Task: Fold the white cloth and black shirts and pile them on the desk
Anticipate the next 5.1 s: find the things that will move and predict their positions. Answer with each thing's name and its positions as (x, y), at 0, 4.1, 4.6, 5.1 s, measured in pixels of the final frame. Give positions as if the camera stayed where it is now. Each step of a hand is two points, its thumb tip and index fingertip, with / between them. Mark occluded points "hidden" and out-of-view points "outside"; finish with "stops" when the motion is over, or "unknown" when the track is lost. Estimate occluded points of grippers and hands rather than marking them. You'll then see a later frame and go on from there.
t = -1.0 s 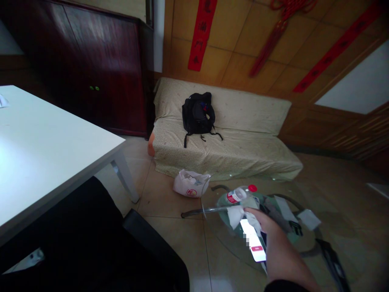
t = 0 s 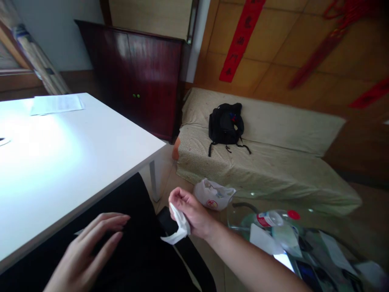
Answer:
white paper tissue: (179, 226) hidden hidden outside

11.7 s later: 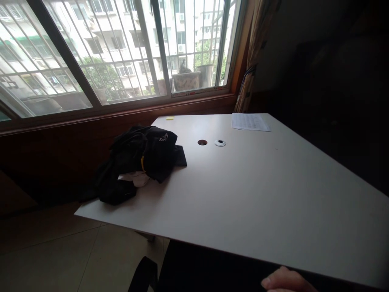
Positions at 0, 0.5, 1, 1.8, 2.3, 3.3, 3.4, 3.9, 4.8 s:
white paper tissue: hidden hidden (241, 254) (243, 281) outside (243, 291) outside (221, 265) (257, 289)

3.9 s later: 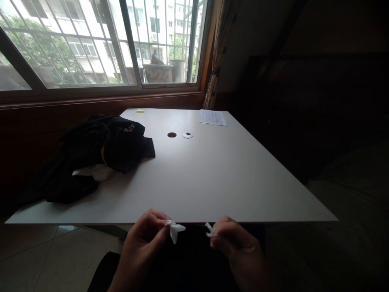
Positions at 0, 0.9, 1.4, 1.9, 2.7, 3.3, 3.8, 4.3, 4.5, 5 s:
white paper tissue: (174, 230) (198, 239) (192, 239) (193, 243) (194, 246) outside outside outside outside (265, 279)
left hand: (169, 224)/(165, 230) (169, 223)/(164, 229) (188, 246)/(196, 233) (192, 245)/(193, 249) (197, 247)/(194, 251) (246, 253)/(249, 246) (242, 251)/(243, 255) (248, 258)/(242, 257) (257, 268)/(246, 262) (261, 282)/(256, 269)
right hand: (211, 238)/(213, 240) (210, 243)/(203, 244) (198, 238)/(200, 245) (200, 244)/(197, 248) (199, 251)/(197, 250) (245, 275)/(242, 271) outside outside outside (271, 286)/(267, 286)

